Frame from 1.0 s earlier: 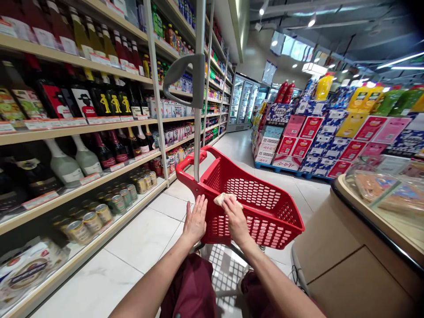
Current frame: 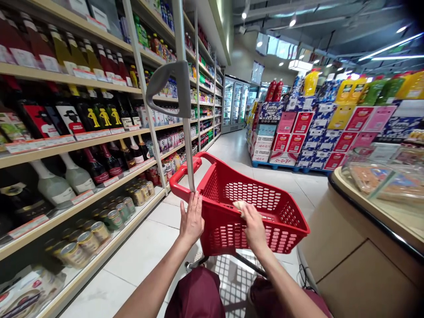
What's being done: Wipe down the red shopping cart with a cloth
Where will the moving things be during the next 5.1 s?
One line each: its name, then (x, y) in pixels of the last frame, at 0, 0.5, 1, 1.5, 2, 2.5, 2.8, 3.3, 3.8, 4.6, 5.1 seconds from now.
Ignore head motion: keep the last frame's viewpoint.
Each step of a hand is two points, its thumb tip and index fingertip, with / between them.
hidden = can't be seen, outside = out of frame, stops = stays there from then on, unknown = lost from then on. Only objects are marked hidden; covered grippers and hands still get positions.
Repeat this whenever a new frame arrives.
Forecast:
small white cloth: (240, 207) (275, 214) (275, 216) (292, 220) (294, 235) (274, 238) (258, 235) (237, 228) (217, 210) (183, 180) (183, 169)
left hand: (199, 217)/(202, 196) (235, 226)/(239, 207) (250, 231)/(255, 212) (243, 229)/(247, 211) (251, 239)/(256, 220) unknown
right hand: (243, 218)/(234, 202) (272, 231)/(266, 212) (286, 236)/(279, 216) (285, 236)/(280, 217) (301, 262)/(290, 238) (284, 254)/(272, 235) (268, 248)/(256, 234) (248, 242)/(239, 229) (224, 232)/(213, 221) (185, 182)/(176, 180) (188, 178)/(171, 176)

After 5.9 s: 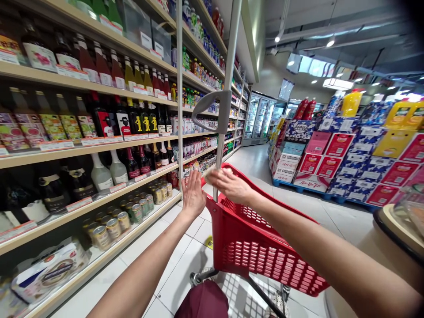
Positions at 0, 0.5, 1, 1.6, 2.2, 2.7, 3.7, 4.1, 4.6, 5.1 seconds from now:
small white cloth: (212, 175) (215, 151) (215, 160) (255, 218) (281, 231) (330, 251) (298, 241) (280, 234) (259, 224) (245, 216)
left hand: (200, 191)/(201, 171) (201, 190)/(204, 170) (201, 197)/(202, 179) (225, 219)/(231, 203) (256, 240)/(262, 224) (271, 248)/(279, 232) (257, 240)/(264, 224) (244, 236)/(251, 220) (232, 232)/(237, 213) (209, 223)/(212, 203)
right hand: (222, 181)/(206, 175) (224, 178)/(211, 168) (221, 179)/(209, 170) (256, 233)/(247, 215) (294, 258)/(286, 239) (326, 276)/(320, 253) (308, 260)/(300, 239) (291, 254)/(283, 233) (270, 246)/(261, 225) (248, 233)/(241, 215)

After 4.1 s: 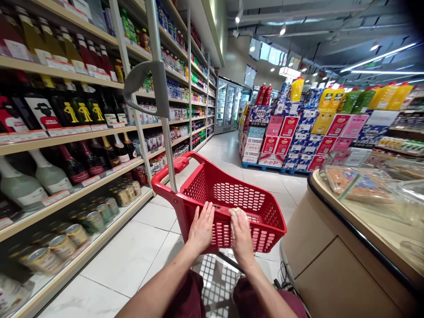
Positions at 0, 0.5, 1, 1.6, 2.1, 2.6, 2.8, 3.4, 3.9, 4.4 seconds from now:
small white cloth: (237, 214) (219, 209) (205, 205) (186, 229) (215, 212) (238, 234) (248, 224) (268, 243) (283, 227) (258, 218)
left hand: (207, 224)/(212, 206) (194, 223)/(199, 203) (170, 219)/(171, 199) (161, 225)/(160, 204) (191, 231)/(195, 211) (218, 240)/(224, 220) (227, 244)/(234, 224) (248, 249)/(256, 229) (246, 245)/(253, 226) (233, 231)/(239, 213)
right hand: (247, 229)/(239, 212) (229, 227)/(220, 210) (209, 220)/(200, 205) (188, 236)/(179, 232) (219, 235)/(211, 225) (247, 246)/(237, 235) (257, 246)/(248, 234) (282, 256)/(271, 241) (293, 258)/(283, 236) (266, 238)/(256, 218)

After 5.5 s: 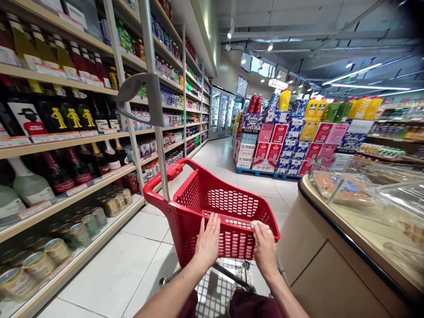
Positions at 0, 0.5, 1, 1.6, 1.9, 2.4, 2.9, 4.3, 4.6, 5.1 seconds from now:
small white cloth: (256, 227) (251, 224) (256, 225) (218, 218) (225, 220) (192, 213) (158, 156) (176, 211) (186, 208) (212, 217)
left hand: (217, 236)/(220, 219) (216, 239)/(221, 219) (207, 234)/(210, 214) (202, 233)/(206, 213) (193, 231)/(195, 211) (180, 231)/(184, 210) (146, 220)/(149, 199) (158, 229)/(160, 207) (173, 222)/(176, 202) (189, 225)/(194, 205)
right hand: (263, 242)/(254, 224) (262, 242)/(251, 224) (256, 240)/(248, 221) (232, 237)/(220, 219) (232, 238)/(222, 218) (202, 228)/(192, 211) (166, 180)/(152, 170) (184, 222)/(177, 212) (187, 217)/(186, 201) (225, 231)/(216, 216)

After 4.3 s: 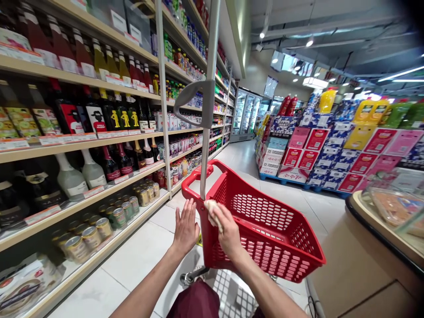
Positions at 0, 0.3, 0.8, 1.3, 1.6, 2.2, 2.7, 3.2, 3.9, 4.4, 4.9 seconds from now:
red shopping cart: (249, 225) (249, 225) (249, 225) (249, 225) (249, 225) (249, 225) (249, 225) (249, 225) (249, 225) (249, 225) (266, 213)
small white cloth: (211, 209) (219, 208) (244, 221) (272, 231) (285, 237) (310, 243) (285, 227) (278, 222) (278, 217) (284, 216) (249, 206)
left hand: (194, 223)/(197, 203) (208, 219)/(213, 200) (222, 225)/(228, 206) (237, 235)/(242, 216) (238, 236)/(242, 217) (241, 234)/(244, 216) (247, 231)/(249, 213) (249, 228)/(251, 211) (254, 226)/(255, 208) (248, 222)/(250, 204) (211, 198)/(214, 184)
right hand: (219, 221)/(213, 210) (220, 217)/(219, 200) (258, 238)/(249, 220) (289, 252)/(276, 230) (299, 254)/(293, 233) (303, 253)/(298, 230) (292, 241)/(286, 221) (292, 238)/(285, 219) (291, 234)/(283, 216) (282, 226)/(275, 206) (254, 215)/(248, 198)

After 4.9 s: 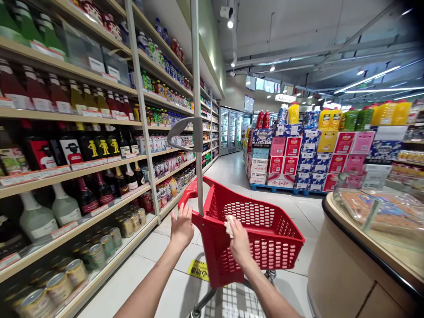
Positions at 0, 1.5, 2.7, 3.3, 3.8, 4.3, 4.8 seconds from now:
red shopping cart: (242, 231) (233, 226) (237, 219) (233, 219) (238, 220) stops
small white cloth: (230, 225) (264, 221) (283, 214) (247, 210) (275, 213) (265, 213) (246, 213)
left hand: (189, 222)/(192, 206) (226, 216)/(222, 206) (232, 235)/(236, 213) (232, 235)/(235, 213) (221, 235)/(223, 211) (221, 238)/(224, 212) (221, 238)/(225, 213)
right hand: (236, 234)/(228, 216) (273, 233)/(265, 221) (280, 229)/(269, 209) (266, 232)/(253, 213) (276, 234)/(265, 213) (270, 234)/(259, 211) (261, 235)/(247, 214)

